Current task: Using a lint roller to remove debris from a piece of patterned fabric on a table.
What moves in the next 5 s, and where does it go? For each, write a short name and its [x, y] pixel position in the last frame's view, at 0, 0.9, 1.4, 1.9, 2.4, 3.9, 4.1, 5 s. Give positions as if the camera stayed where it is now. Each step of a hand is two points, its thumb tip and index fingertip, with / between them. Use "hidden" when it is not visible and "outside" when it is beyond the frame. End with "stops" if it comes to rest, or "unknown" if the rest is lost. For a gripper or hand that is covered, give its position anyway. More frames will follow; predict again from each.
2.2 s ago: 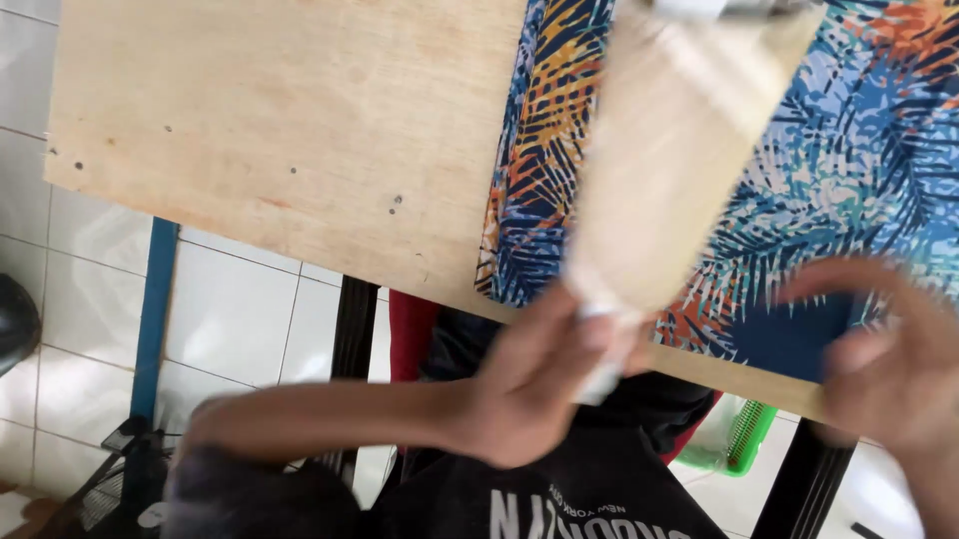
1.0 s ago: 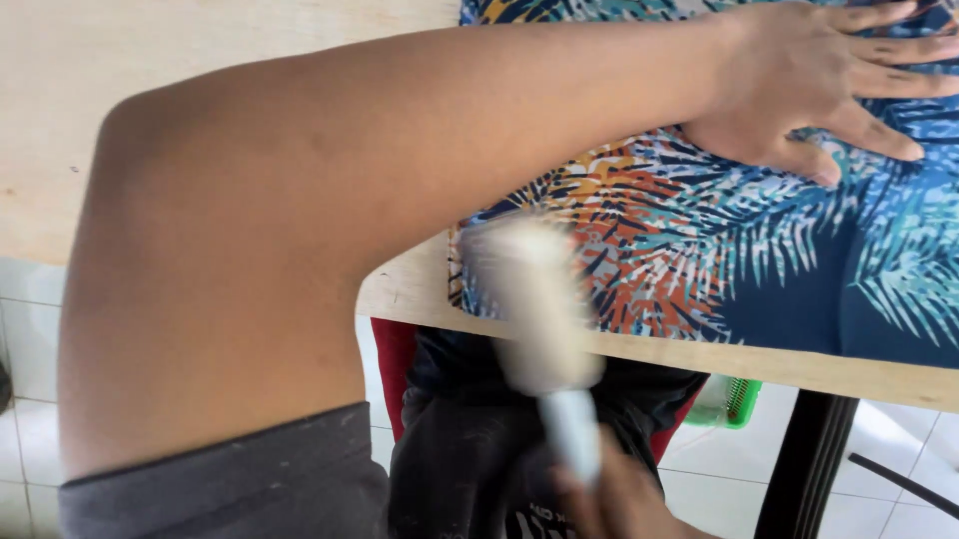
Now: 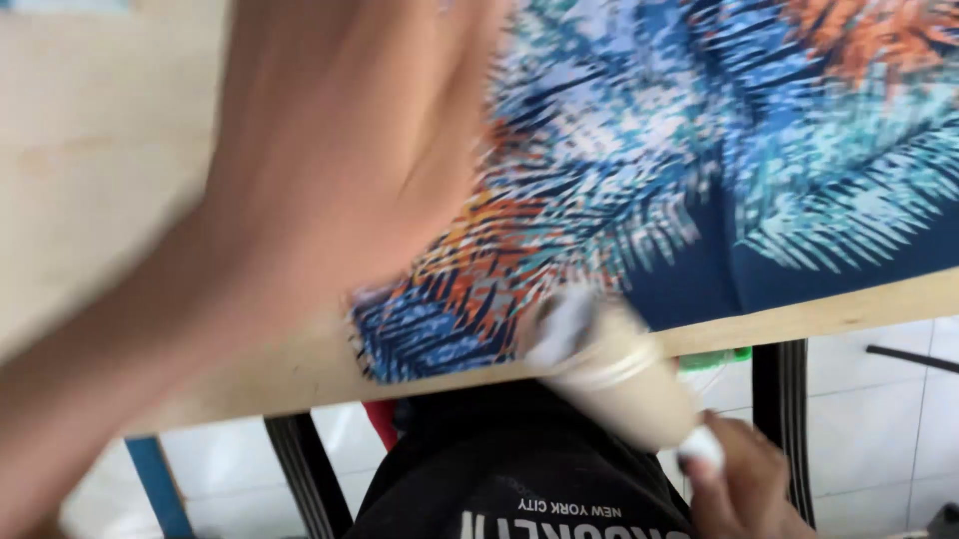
lint roller with white handle: [626, 382] [888, 259] [887, 268] outside outside outside outside outside
right hand: [689, 471]/[675, 446] [880, 351]/[897, 389] [908, 353]/[923, 394] outside outside outside outside outside

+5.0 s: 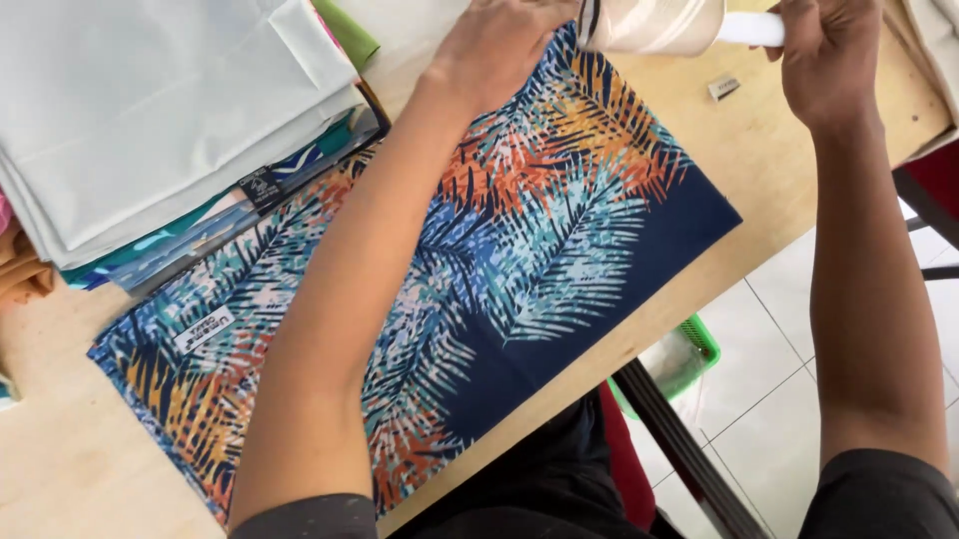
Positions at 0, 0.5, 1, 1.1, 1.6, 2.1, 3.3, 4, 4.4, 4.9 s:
lint roller with white handle: [674, 21] [645, 105] [711, 159] [698, 149] [716, 186] [716, 240] [695, 196] [697, 188] [709, 219] [698, 166]
left hand: [543, 35]/[576, 15] [556, 46]/[581, 10] [590, 49]/[601, 24] [590, 66]/[604, 29] [587, 87]/[606, 35] stops
right hand: outside/[772, 56] [731, 46]/[752, 81] [816, 108]/[812, 165] [810, 103]/[822, 161] [825, 151]/[838, 193] [807, 169]/[817, 212] [785, 144]/[807, 185] [790, 142]/[801, 180] [793, 150]/[796, 183] [801, 145]/[807, 176]

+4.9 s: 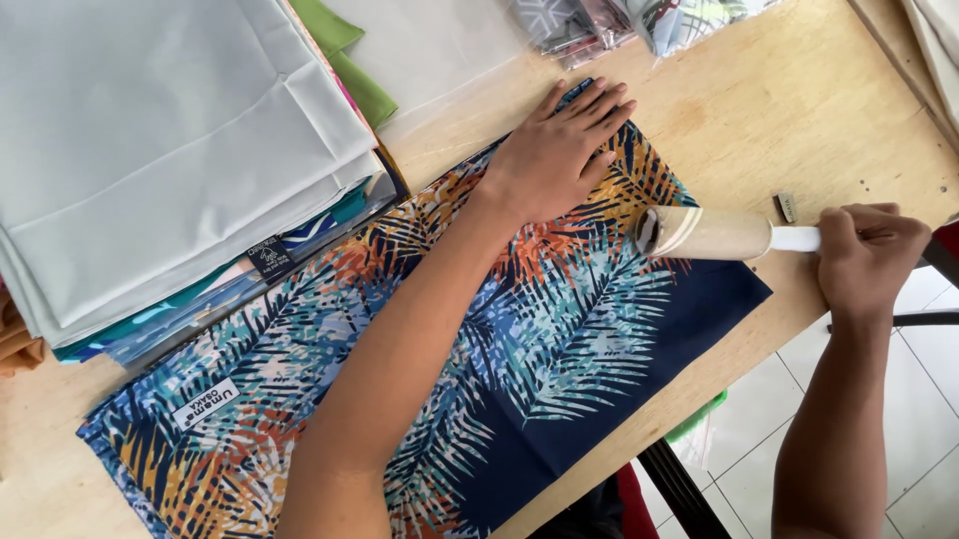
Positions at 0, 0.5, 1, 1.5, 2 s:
lint roller with white handle: [727, 235] [745, 300] [762, 193] [608, 179] [533, 229]
left hand: [615, 156]/[636, 102] [617, 130]/[644, 68] [597, 101]/[630, 70] [322, 387]/[328, 319] [297, 376]/[280, 307]
right hand: [836, 223]/[844, 257] [836, 235]/[823, 259] [877, 184]/[836, 242] [677, 265]/[690, 280] [605, 309]/[629, 335]

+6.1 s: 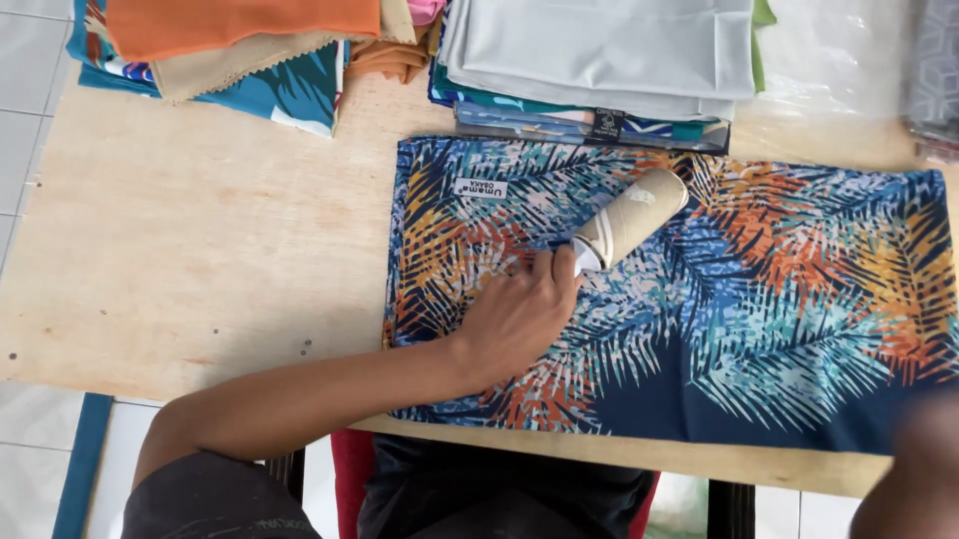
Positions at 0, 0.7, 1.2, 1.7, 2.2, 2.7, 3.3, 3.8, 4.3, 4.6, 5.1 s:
lint roller with white handle: [620, 228] [381, 153] [414, 175] [447, 173] [423, 157] [453, 131] [859, 180] [856, 183] [898, 209] [767, 253] [798, 239]
left hand: [582, 279]/[562, 259] [382, 231]/[350, 211] [400, 246]/[368, 222] [424, 239]/[392, 219] [404, 228]/[375, 215] [407, 233]/[401, 218] [615, 240]/[639, 151] [560, 202]/[577, 123] [575, 197]/[586, 119] [574, 201]/[587, 124] [574, 206]/[587, 126]
right hand: [910, 352]/[911, 359] [806, 170]/[811, 170] unknown

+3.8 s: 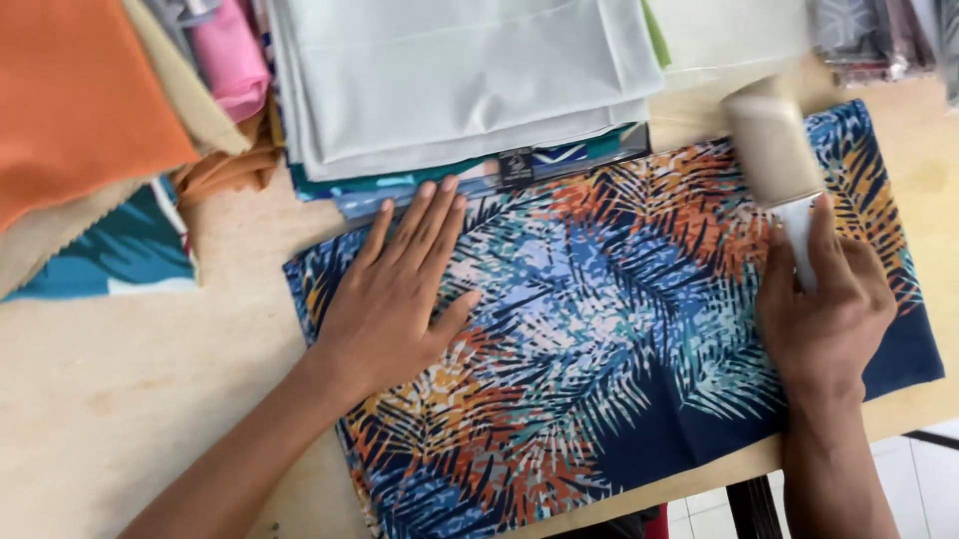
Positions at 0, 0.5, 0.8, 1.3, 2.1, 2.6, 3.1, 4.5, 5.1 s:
lint roller with white handle: [779, 165] [823, 164] [707, 242] [733, 222] [816, 208] [808, 192] [874, 181] [338, 348] [490, 400]
left hand: [477, 294]/[464, 201] [492, 283]/[474, 187] [493, 284]/[477, 190] [495, 290]/[478, 192] [492, 306]/[482, 209] [492, 326]/[475, 225] [466, 303]/[456, 226] [169, 314]/[172, 280] [272, 327]/[308, 302]
right hand: [772, 235]/[815, 202] [837, 222]/[869, 202] [774, 290]/[796, 269] [777, 278]/[804, 256] [864, 243]/[889, 245] [864, 230]/[883, 239] [909, 252]/[885, 272] [399, 475]/[417, 390] [505, 529]/[521, 470]

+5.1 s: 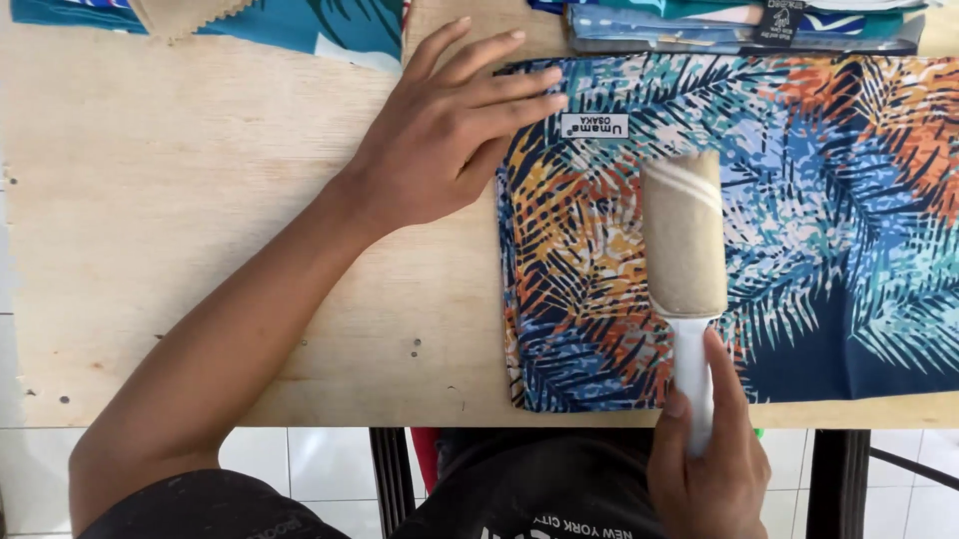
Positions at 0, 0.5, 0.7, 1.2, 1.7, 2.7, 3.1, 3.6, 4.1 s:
lint roller with white handle: [685, 269] [682, 294] [583, 337] [545, 393] [512, 431] [537, 448] [595, 449] [655, 393] [661, 352]
left hand: [511, 120]/[562, 100] [524, 120]/[559, 98] [544, 137]/[562, 98] [540, 138]/[559, 95] [535, 140]/[556, 100] [528, 145]/[545, 101] stops
right hand: [672, 398]/[705, 344] [670, 421]/[703, 371] [605, 449]/[632, 395] [607, 490]/[614, 444] [596, 511]/[601, 461] [613, 512]/[613, 496] [697, 490]/[702, 467] [786, 468]/[748, 441] [832, 472]/[777, 425]

